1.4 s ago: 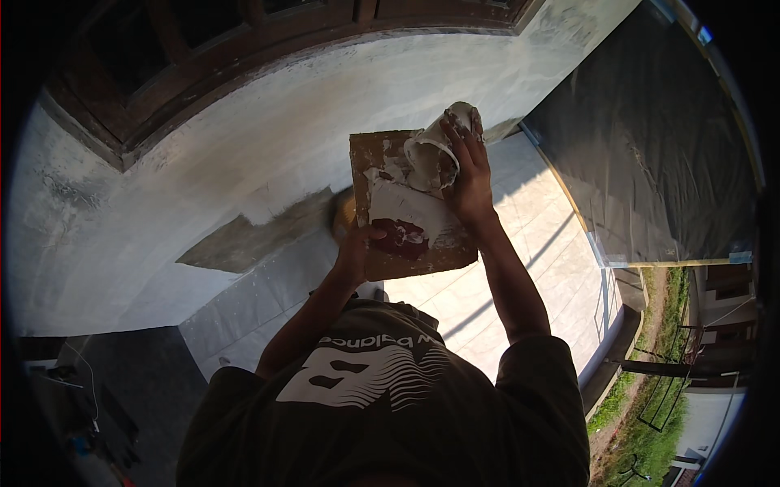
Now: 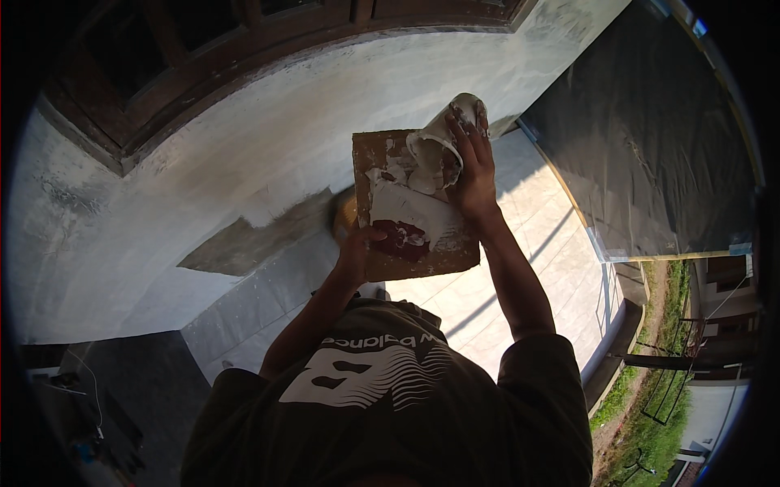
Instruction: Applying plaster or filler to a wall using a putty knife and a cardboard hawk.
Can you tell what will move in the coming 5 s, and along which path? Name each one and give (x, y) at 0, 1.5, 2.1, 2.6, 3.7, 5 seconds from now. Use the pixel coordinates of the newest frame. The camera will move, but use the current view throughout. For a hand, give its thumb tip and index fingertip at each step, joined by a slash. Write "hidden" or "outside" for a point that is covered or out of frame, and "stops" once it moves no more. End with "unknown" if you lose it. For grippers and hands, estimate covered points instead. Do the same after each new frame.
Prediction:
plaster-smeared cardboard hawk: (414, 205) (417, 206) (416, 206) (413, 207) (354, 213) (337, 201)
red-handled putty knife: (400, 223) (402, 225) (401, 225) (398, 226) (344, 232) (335, 220)
plastic cup of plaster: (446, 141) (450, 139) (451, 140) (456, 136) (460, 137) (382, 199)
left hand: (380, 235)/(393, 217) (382, 237)/(393, 214) (381, 237)/(391, 215) (375, 238)/(385, 216) (322, 247)/(327, 224) (322, 222)/(316, 211)
right hand: (453, 154)/(451, 117) (475, 142)/(475, 110) (469, 148)/(474, 115) (462, 154)/(470, 116) (473, 128)/(459, 122) (388, 178)/(388, 180)

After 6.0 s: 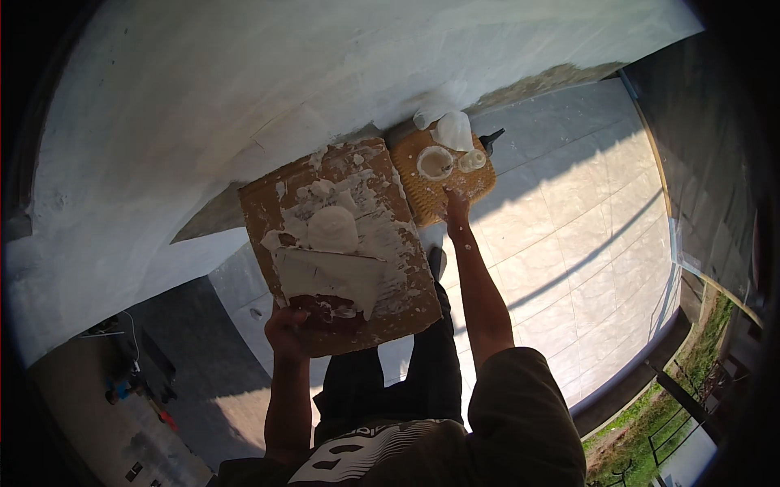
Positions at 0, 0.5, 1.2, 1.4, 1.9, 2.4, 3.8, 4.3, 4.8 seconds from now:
plaster-smeared cardboard hawk: (339, 247) (303, 316) outside outside (682, 447) hidden hidden hidden hidden
red-handled putty knife: (325, 292) (303, 336) outside outside (683, 469) hidden hidden hidden hidden
left hand: (294, 318)/(303, 273) (274, 357)/(286, 321) outside outside (658, 465)/(670, 451) unknown
right hand: (445, 188)/(454, 188) (392, 409)/(411, 397) outside outside unknown

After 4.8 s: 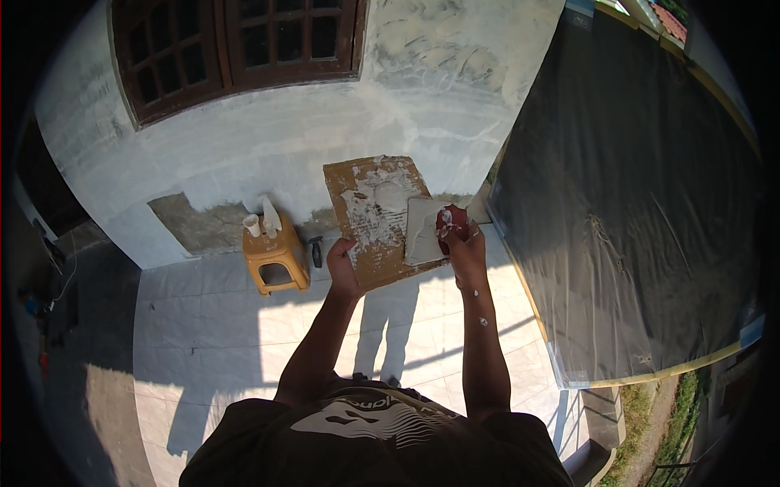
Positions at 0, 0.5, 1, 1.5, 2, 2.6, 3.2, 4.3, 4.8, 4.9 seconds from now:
plaster-smeared cardboard hawk: (383, 220) (378, 192) (405, 126) (414, 70) (398, 30) (404, 0) outside outside stops
red-handled putty knife: (438, 229) (409, 201) (434, 136) (439, 79) (425, 36) outside outside outside outside outside
left hand: (349, 242)/(366, 224) (353, 205)/(367, 193) (382, 133)/(394, 125) (399, 73)/(407, 68) (385, 30)/(393, 27) outside outside outside outside outside
right hand: (441, 228)/(447, 215) (415, 203)/(415, 193) (439, 136)/(438, 131) (444, 78)/(441, 75) (429, 35)/(426, 34) outside outside outside outside outside

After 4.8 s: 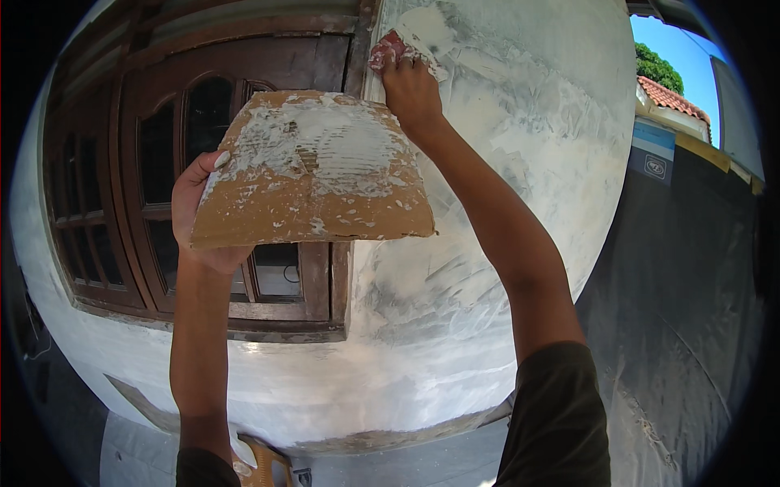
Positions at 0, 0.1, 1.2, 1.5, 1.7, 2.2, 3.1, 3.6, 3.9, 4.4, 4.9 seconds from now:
plaster-smeared cardboard hawk: (317, 167) (316, 164) (305, 182) (312, 173) (311, 187) (305, 189) (339, 203) (359, 240) (366, 249) (372, 273) (381, 271)
red-handled putty knife: (397, 51) (401, 66) (422, 24) (421, 59) (422, 64) (426, 16) (454, 92) (437, 174) (449, 213) (453, 244) (458, 218)
left hand: (219, 159)/(251, 144) (225, 157)/(254, 143) (208, 183)/(245, 166) (215, 172)/(253, 154) (217, 187)/(254, 169) (208, 187)/(245, 172) (260, 199)/(293, 182) (283, 240)/(315, 223) (291, 253)/(324, 232) (301, 277)/(332, 258) (303, 274)/(334, 257)
right hand: (398, 81)/(393, 56) (403, 97)/(397, 73) (438, 50)/(424, 20) (443, 87)/(423, 57) (448, 93)/(435, 62) (432, 40)/(432, 29) (471, 100)/(463, 90) (467, 178)/(452, 158) (480, 201)/(465, 182) (477, 232)/(458, 217) (485, 213)/(464, 206)

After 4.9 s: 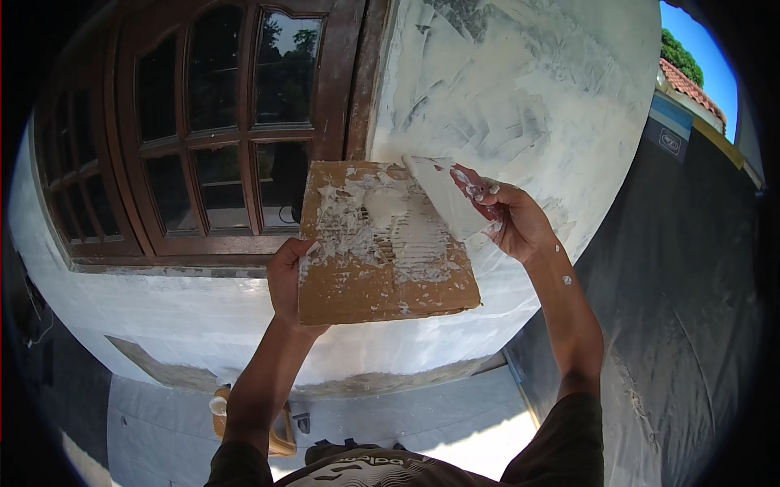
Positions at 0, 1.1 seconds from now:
plaster-smeared cardboard hawk: (383, 241) (338, 258)
red-handled putty knife: (459, 196) (445, 21)
left hand: (308, 241)/(339, 226) (263, 269)/(293, 247)
right hand: (486, 195)/(466, 184) (444, 52)/(440, 22)

